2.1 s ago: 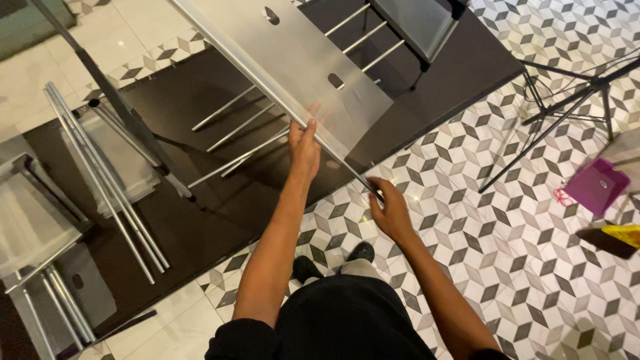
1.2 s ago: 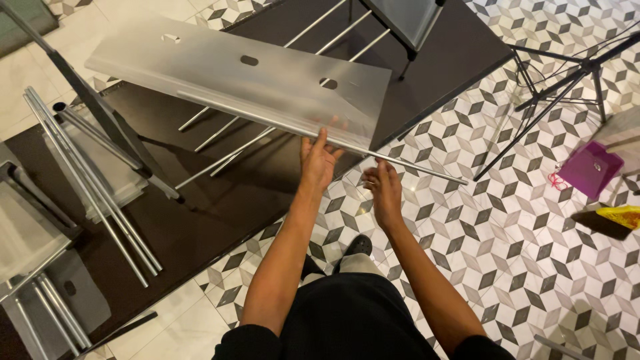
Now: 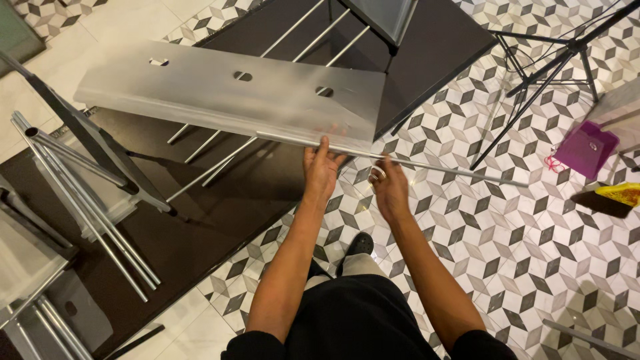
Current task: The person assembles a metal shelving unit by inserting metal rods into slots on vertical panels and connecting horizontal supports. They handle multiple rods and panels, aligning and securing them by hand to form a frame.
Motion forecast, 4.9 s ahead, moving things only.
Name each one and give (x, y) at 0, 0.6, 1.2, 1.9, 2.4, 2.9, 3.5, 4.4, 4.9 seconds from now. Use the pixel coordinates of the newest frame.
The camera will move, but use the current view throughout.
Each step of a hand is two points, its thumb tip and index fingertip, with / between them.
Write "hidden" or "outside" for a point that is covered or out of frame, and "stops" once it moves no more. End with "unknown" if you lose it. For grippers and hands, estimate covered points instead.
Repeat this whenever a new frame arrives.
long translucent plastic sheet with oval holes: (235, 94) (236, 96) (231, 98) (240, 100) (247, 76) (273, 69) (270, 89) (110, 229) (45, 303)
single long metal rod: (392, 160) (424, 171) (447, 176) (471, 180) (434, 96) (336, 55) (290, 68) (144, 188) (83, 272)
left hand: (325, 140)/(321, 128) (326, 142)/(323, 132) (320, 143)/(317, 130) (313, 148)/(310, 134) (315, 155)/(316, 143) (310, 166)/(310, 150) (295, 197)/(287, 180) (207, 325)/(190, 308) outside/(118, 356)
right hand: (393, 160)/(385, 158) (389, 164)/(382, 160) (386, 162)/(382, 159) (438, 175)/(431, 173) (404, 162)/(400, 151) (359, 154)/(352, 146) (341, 170)/(334, 162) (250, 259)/(239, 248) (180, 315)/(175, 300)

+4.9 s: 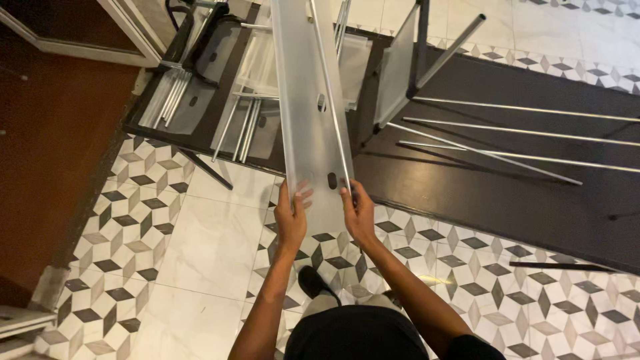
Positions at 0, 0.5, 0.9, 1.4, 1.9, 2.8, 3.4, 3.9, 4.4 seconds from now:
long translucent plastic sheet with oval holes: (308, 105) (284, 104) (285, 85) (283, 82) (282, 77) (282, 79) (282, 73) (297, 69) (322, 80)
single long metal rod: (332, 110) (313, 112) (323, 89) (332, 82) (327, 81) (322, 79) hidden hidden hidden
bundle of metal rods: (340, 42) (340, 42) (340, 42) (340, 42) (340, 42) (310, 60) (318, 65) (336, 43) (344, 44)
left hand: (298, 191)/(292, 174) (268, 176)/(257, 157) (264, 140)/(257, 126) (256, 127)/(251, 116) (250, 117)/(246, 108) (248, 117)/(248, 106) (249, 109)/(247, 94) (262, 104)/(266, 95) (287, 111)/(288, 101)
right hand: (343, 190)/(343, 179) (320, 176)/(322, 169) (324, 146)/(329, 142) (327, 133)/(331, 127) (318, 131)/(326, 125) (301, 127)/(323, 113) (317, 126)/(328, 119) (326, 114)/(336, 108) (333, 111)/(343, 105)

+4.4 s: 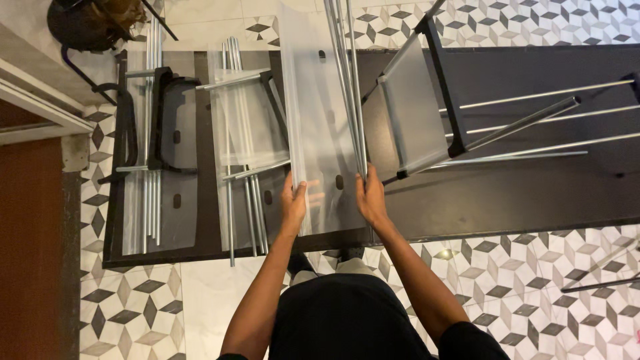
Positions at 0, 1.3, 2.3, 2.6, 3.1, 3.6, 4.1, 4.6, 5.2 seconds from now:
long translucent plastic sheet with oval holes: (320, 125) (329, 128) (331, 132) (335, 133) (330, 136) stops
single long metal rod: hidden (332, 138) (349, 136) (345, 141) (336, 144) hidden hidden hidden hidden
bundle of metal rods: (349, 95) (322, 120) (323, 131) (327, 133) (326, 137) (320, 137) stops
stack of small translucent plastic sheets: (335, 105) (335, 105) (335, 105) (335, 105) (345, 112) (344, 112) (343, 110) (343, 108) (352, 93)
left hand: (303, 182)/(296, 167) (322, 186)/(309, 166) (336, 191)/(314, 169) (336, 192)/(315, 173) (355, 193)/(343, 165) (348, 192)/(340, 165) stops
right hand: (358, 174)/(365, 162) (336, 188)/(344, 171) (357, 162)/(370, 149) (362, 168)/(372, 156) (365, 167)/(363, 162) (355, 145)/(364, 138) (354, 146)/(366, 134) (352, 143)/(361, 133) (365, 131)/(373, 123)

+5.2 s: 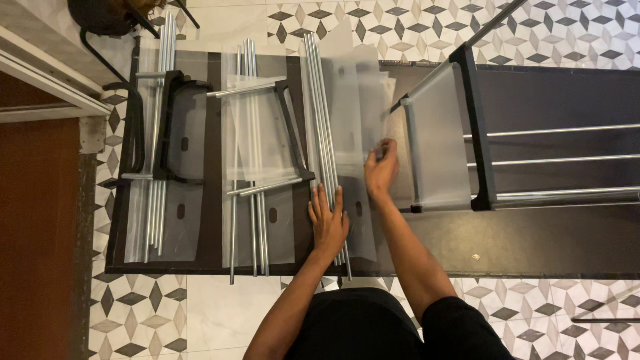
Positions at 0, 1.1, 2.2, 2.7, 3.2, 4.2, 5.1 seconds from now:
bundle of metal rods: (325, 148) (322, 155) (317, 158) (322, 158) (319, 160) (326, 166) (327, 167)
stack of small translucent plastic sheets: (363, 108) (355, 149) (352, 157) (354, 157) (353, 159) (354, 162) (353, 167)
left hand: (346, 214)/(339, 186) (340, 215)/(335, 197) (333, 222)/(323, 193) (331, 220)/(326, 193) (330, 225)/(328, 197) (335, 230)/(334, 201) (337, 225)/(330, 199)
right hand: (373, 152)/(382, 145) (386, 178)/(390, 164) (359, 191)/(375, 178) (345, 195)/(345, 177) (346, 198)/(344, 181) (359, 198)/(381, 176) (357, 205)/(376, 182)

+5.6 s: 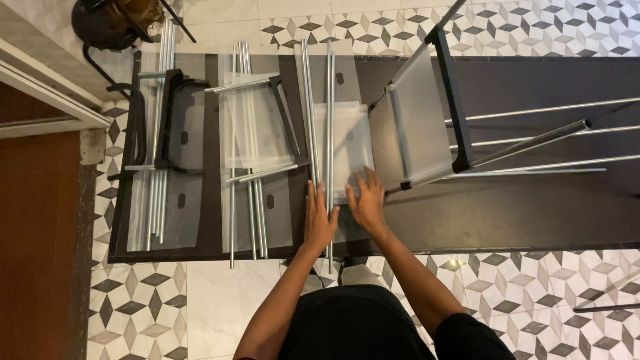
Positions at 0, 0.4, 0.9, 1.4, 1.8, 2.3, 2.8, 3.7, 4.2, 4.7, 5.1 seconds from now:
black side frame with translucent panel and metal tubes: (424, 117) (424, 117) (424, 117) (424, 117) (424, 117) (424, 117) (424, 117) (424, 117) (419, 111) (413, 108) (418, 112)
left hand: (337, 207)/(318, 182) (336, 210)/(320, 187) (335, 213)/(323, 188) (336, 210)/(322, 187) (339, 207)/(326, 182) (344, 210)/(335, 181) (367, 212)/(360, 181) (448, 177)/(436, 147) (441, 173)/(436, 144) (433, 169)/(431, 141) (439, 173)/(432, 147)
right hand: (348, 187)/(356, 173) (328, 187)/(333, 172) (328, 181)/(329, 166) (332, 180)/(334, 169) (343, 188)/(346, 174) (356, 194)/(362, 178) (381, 205)/(390, 189) (457, 177)/(467, 158) (436, 168)/(436, 154) (432, 167)/(434, 151) (434, 170)/(438, 155)

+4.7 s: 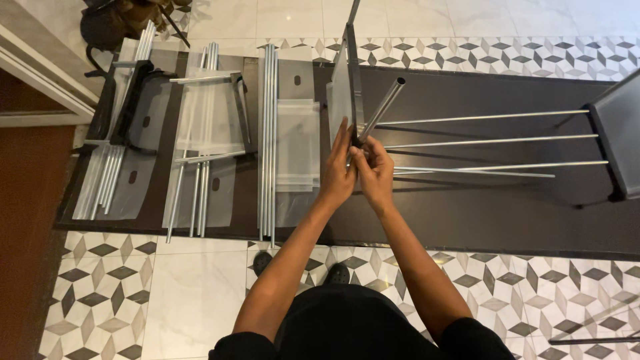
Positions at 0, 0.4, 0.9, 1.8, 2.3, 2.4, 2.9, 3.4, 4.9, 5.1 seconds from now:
black side frame with translucent panel and metal tubes: (345, 98) (346, 99) (341, 97) (357, 103) (345, 96) (347, 96) (362, 100) (363, 99) (379, 98) (380, 98)
left hand: (357, 152)/(351, 123) (357, 153)/(346, 125) (351, 155)/(340, 122) (359, 160)/(351, 134) (360, 161)/(349, 141) (363, 159)/(351, 136) (375, 160)/(366, 134) (377, 161)/(366, 134) (381, 158)/(373, 131) (385, 159)/(379, 130)
right hand: (353, 149)/(357, 134) (351, 149)/(356, 136) (345, 153)/(352, 138) (371, 173)/(370, 162) (383, 159)/(379, 144) (381, 164)/(378, 149) (381, 176)/(382, 161) (388, 165)/(387, 151) (404, 133)/(406, 124) (403, 139)/(404, 128)

